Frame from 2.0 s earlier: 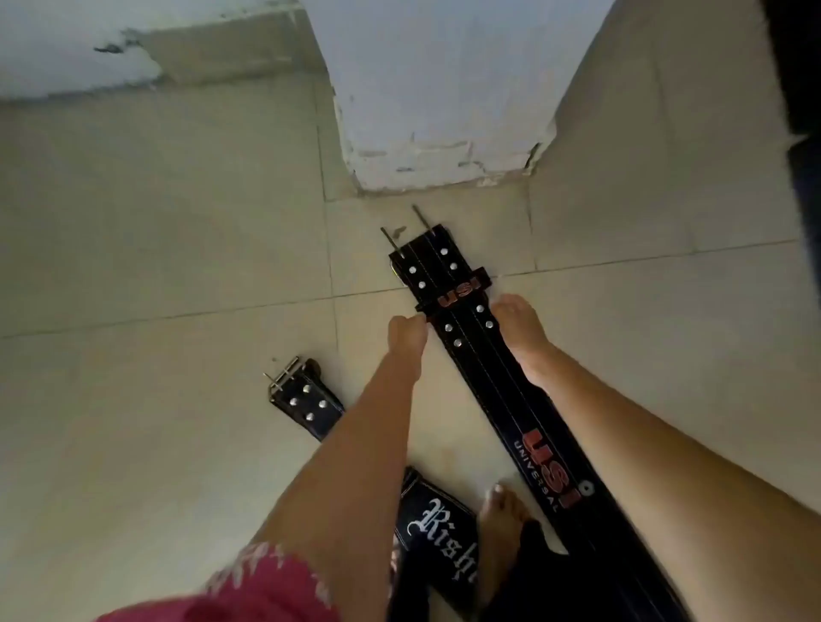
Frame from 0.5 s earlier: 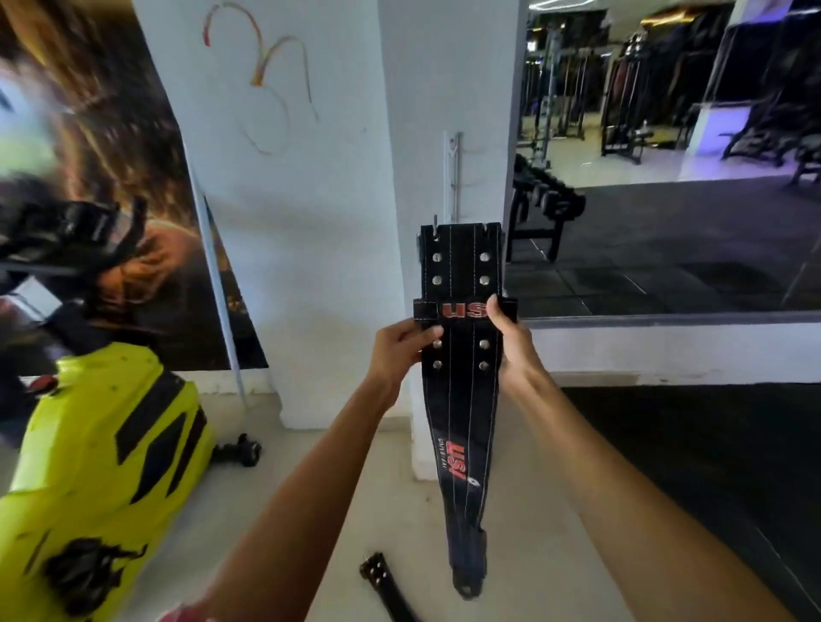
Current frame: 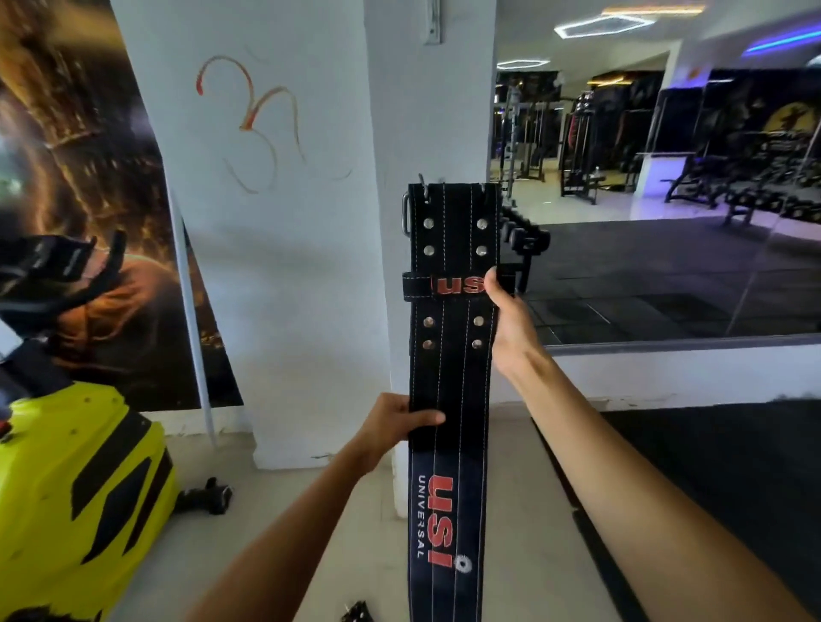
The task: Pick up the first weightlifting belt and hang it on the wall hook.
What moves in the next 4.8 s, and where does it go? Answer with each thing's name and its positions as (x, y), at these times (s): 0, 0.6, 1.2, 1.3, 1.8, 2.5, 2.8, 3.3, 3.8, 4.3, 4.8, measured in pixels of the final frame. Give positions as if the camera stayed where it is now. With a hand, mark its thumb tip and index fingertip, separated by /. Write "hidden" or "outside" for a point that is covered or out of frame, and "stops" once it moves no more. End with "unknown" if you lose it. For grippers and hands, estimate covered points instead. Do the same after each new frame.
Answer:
black USI weightlifting belt with red logo: (448, 481) (436, 439) (448, 465) (449, 474) (461, 469) (453, 470) (451, 470) (424, 483) (432, 461) (442, 471) (427, 464)
left hand: (444, 421)/(443, 420) (444, 285)/(444, 287) (447, 362)/(449, 364) (450, 348)/(452, 344) (451, 292)/(450, 291) (449, 304)/(454, 308) (438, 341)/(443, 333) (430, 290)/(437, 290) (399, 269)/(420, 272) (416, 253)/(425, 279) (394, 234)/(419, 264)
right hand: (484, 263)/(469, 274) (457, 459)/(457, 451) (468, 295)/(469, 300) (472, 296)/(472, 303) (468, 328)/(470, 319) (476, 281)/(466, 293) (476, 278)/(466, 283) (459, 355)/(457, 347) (466, 274)/(443, 281) (471, 238)/(442, 249) (473, 236)/(449, 255)

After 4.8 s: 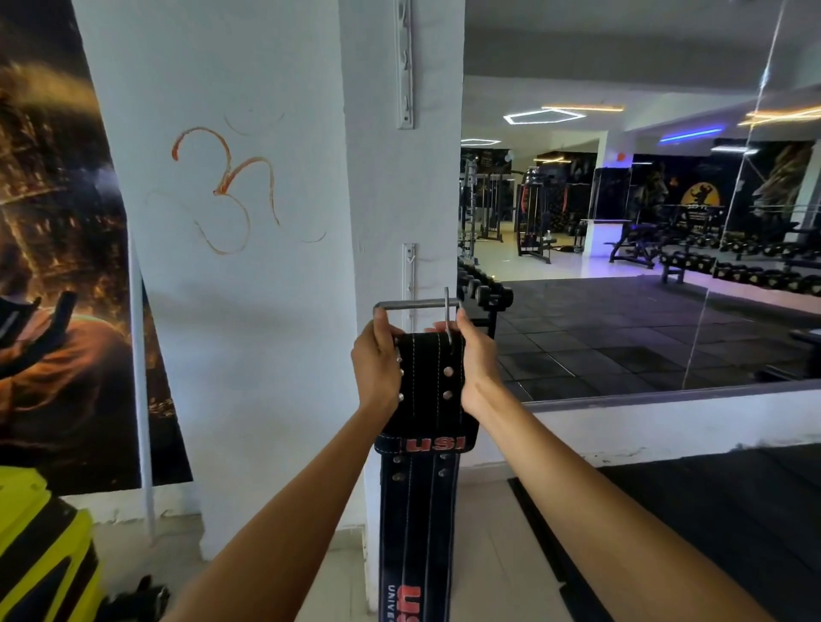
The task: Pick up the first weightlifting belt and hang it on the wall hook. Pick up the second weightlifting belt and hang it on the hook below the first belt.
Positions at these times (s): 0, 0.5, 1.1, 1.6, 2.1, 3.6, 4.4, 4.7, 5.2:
black USI weightlifting belt with red logo: (417, 564) (390, 343) (402, 212) (409, 180) (408, 188) (369, 247) hidden hidden (434, 239)
left hand: (378, 307)/(403, 337) (350, 221)/(373, 246) (367, 62)/(380, 87) (377, 62)/(380, 65) (393, 79)/(388, 81) (400, 317)/(400, 312) outside outside (375, 609)/(381, 608)
right hand: (456, 309)/(433, 328) (403, 243)/(403, 243) (428, 57)/(421, 90) (431, 55)/(423, 82) (419, 73)/(419, 82) (439, 314)/(436, 323) outside outside (379, 576)/(373, 575)

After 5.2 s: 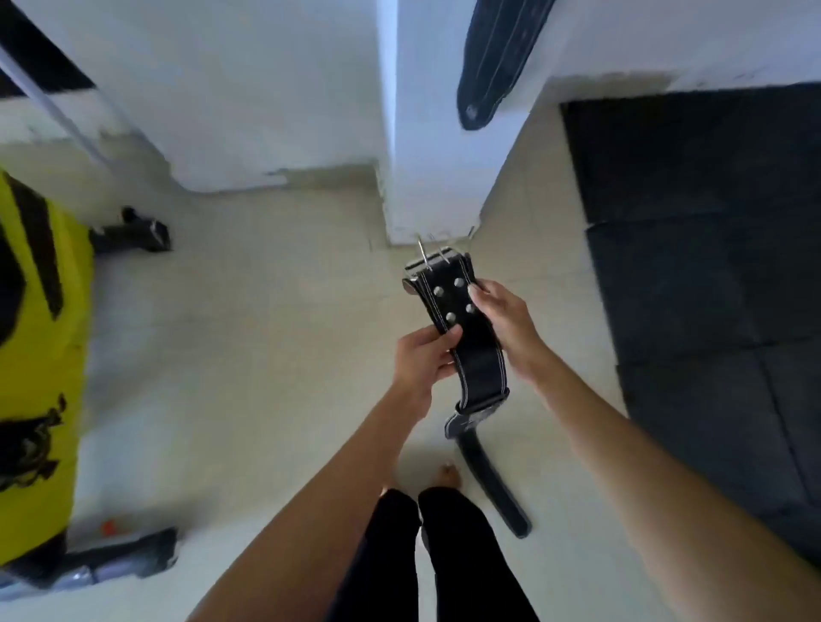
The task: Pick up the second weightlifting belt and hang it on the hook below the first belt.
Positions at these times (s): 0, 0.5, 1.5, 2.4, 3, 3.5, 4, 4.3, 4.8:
left hand: (461, 332)/(467, 328) outside unknown

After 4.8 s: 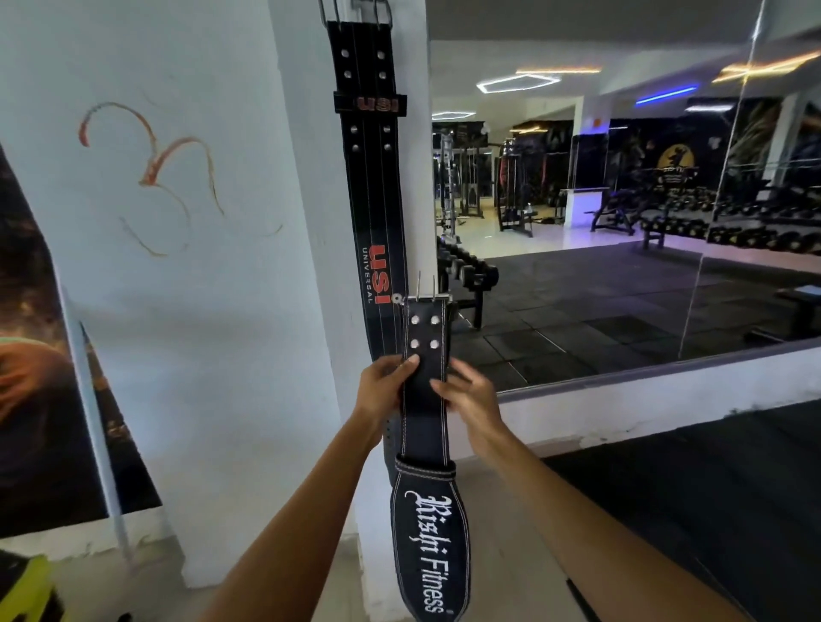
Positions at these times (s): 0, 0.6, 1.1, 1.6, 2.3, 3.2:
black Rishi Fitness weightlifting belt with white lettering: (430, 545) (432, 564) (429, 557) (413, 538) (368, 191) (371, 106)
left hand: (418, 357)/(421, 361) (400, 318)/(415, 332) (396, 316)/(407, 325) (374, 297)/(392, 313) outside/(333, 17) outside
right hand: (429, 387)/(435, 359) (432, 320)/(420, 336) (428, 304)/(414, 327) (407, 315)/(418, 293) outside/(368, 31) outside

